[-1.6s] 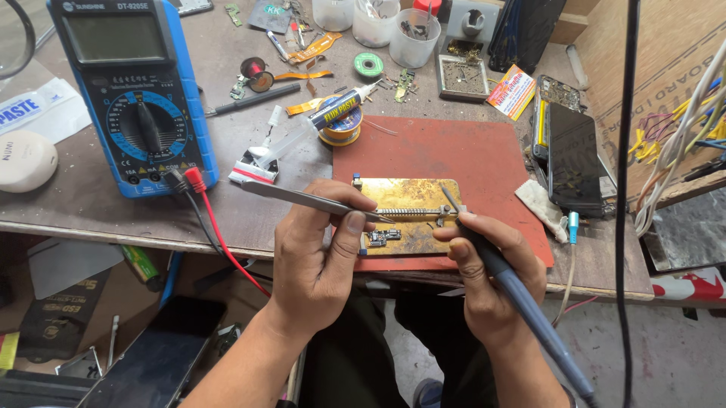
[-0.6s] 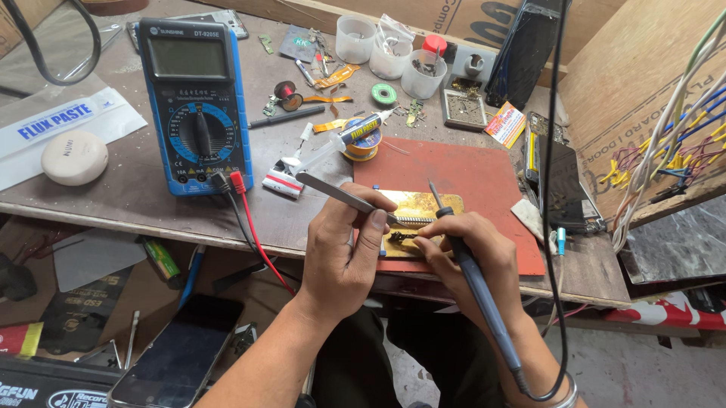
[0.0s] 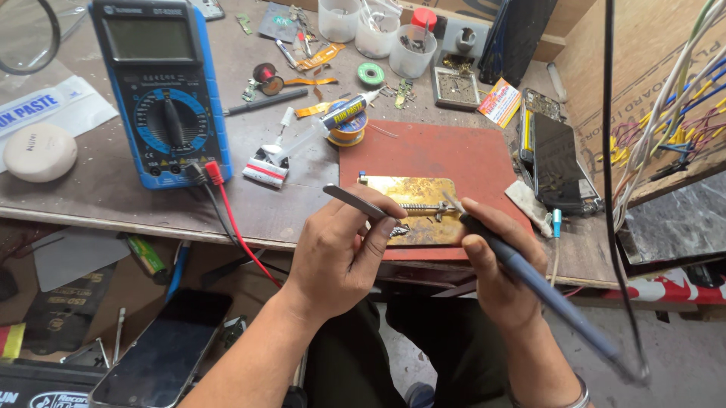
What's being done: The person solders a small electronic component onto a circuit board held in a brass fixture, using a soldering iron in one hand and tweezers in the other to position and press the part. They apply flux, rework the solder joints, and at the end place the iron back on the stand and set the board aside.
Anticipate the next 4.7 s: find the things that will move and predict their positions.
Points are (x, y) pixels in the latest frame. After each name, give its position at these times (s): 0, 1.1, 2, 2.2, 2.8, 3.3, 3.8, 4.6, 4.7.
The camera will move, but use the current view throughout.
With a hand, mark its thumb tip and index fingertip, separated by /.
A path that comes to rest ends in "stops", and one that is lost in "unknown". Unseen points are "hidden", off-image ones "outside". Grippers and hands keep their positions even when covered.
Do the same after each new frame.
blue-grey soldering iron: (533, 281) (545, 277) (528, 293) (529, 294) (533, 293) (535, 292) (535, 292) (490, 55) (483, 53)
metal tweezers: (361, 205) (364, 218) (368, 214) (371, 217) (355, 207) (359, 210) (353, 208) (367, 190) (368, 190)
right hand: (465, 236)/(468, 201) (441, 252)/(460, 241) (434, 259)/(456, 250) (432, 260)/(457, 252) (436, 260)/(456, 250) (436, 259)/(458, 248) (439, 260)/(460, 248) (466, 66)/(470, 51) (456, 62)/(462, 45)

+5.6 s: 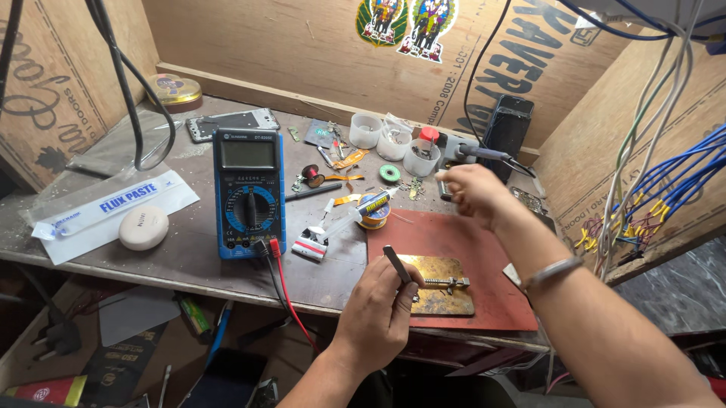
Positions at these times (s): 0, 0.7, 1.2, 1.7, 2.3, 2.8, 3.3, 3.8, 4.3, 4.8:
metal tweezers: (399, 269) (394, 271) (389, 275) (388, 276) (386, 275) stops
flux paste syringe: (362, 212) (437, 160) (507, 293) (500, 304) stops
left hand: (414, 284)/(413, 280) (409, 286)/(412, 283) (407, 289)/(412, 286) (407, 291)/(411, 289) (404, 290)/(410, 289) stops
right hand: (434, 173)/(444, 177) (429, 182)/(434, 162) (614, 309)/(530, 309) (597, 298)/(527, 324) (590, 298)/(526, 328) (588, 300)/(528, 330) (587, 298)/(527, 330) (589, 299)/(526, 329) (588, 299)/(525, 330) (607, 305)/(533, 322)

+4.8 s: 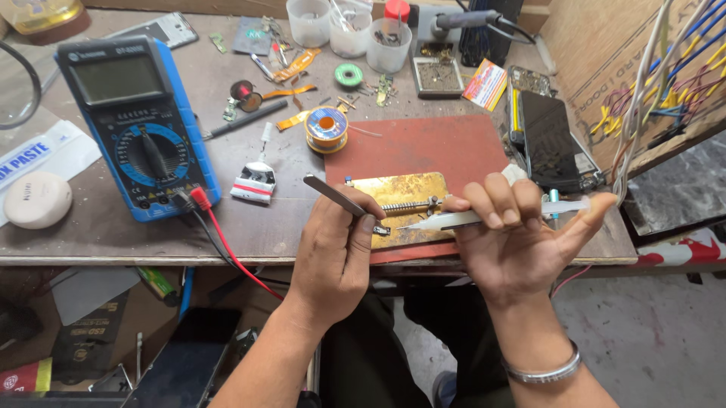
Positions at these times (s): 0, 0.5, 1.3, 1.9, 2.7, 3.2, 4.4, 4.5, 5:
blue-grey soldering iron: (463, 19) (463, 19) (463, 19) (463, 19) (468, 61) (492, 165) (476, 157) (476, 157) (520, 200)
flux paste syringe: (495, 215) (373, 145) (298, 145) (308, 132) stops
right hand: (627, 198)/(532, 230) (398, 137)/(355, 123) (324, 153)/(287, 124) (438, 37)/(454, 52) (441, 52)/(448, 47) (448, 151)/(460, 146) (434, 147)/(442, 145) (434, 146)/(442, 145) (474, 174)/(465, 154)

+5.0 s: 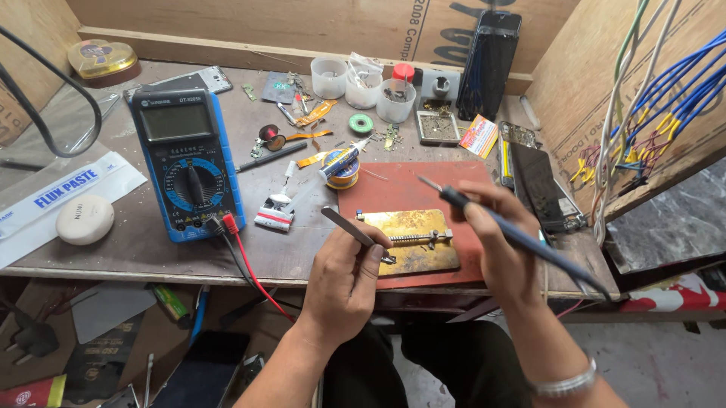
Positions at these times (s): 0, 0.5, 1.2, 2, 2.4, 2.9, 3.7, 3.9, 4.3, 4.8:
blue-grey soldering iron: (510, 233) (495, 327) (481, 338) stops
right hand: (471, 212)/(462, 194) (436, 296)/(437, 278) (428, 297)/(431, 284) stops

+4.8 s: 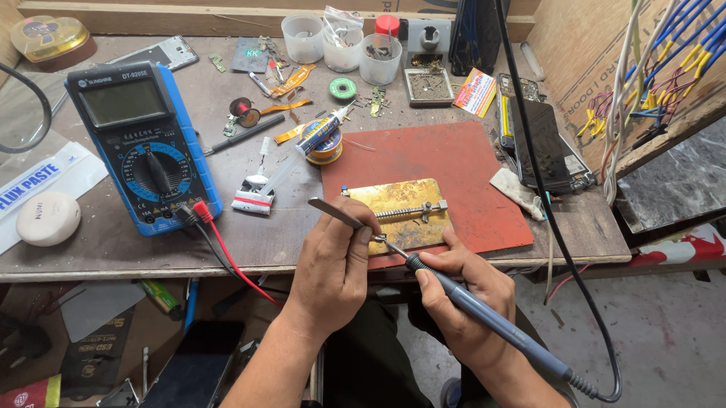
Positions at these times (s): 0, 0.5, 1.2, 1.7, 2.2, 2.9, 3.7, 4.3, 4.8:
blue-grey soldering iron: (483, 314) (484, 314) (480, 311) (479, 310) (479, 310) (495, 306) (484, 296) (475, 291) (509, 192)
metal tweezers: (343, 216) (343, 217) (343, 217) (344, 217) (344, 217) (343, 215) (317, 218) (305, 241) outside
left hand: (365, 227)/(371, 227) (365, 227)/(372, 228) (364, 227)/(373, 226) (365, 227)/(372, 225) (365, 227)/(372, 224) (366, 226)/(372, 224) (353, 223)/(361, 219) (348, 226)/(355, 215) outside
right hand: (425, 271)/(425, 258) (425, 272)/(425, 259) (422, 270)/(425, 255) (421, 269)/(424, 255) (421, 271)/(425, 256) (434, 266)/(438, 250) (432, 268)/(433, 252) (427, 284)/(424, 263) (459, 178)/(465, 155)

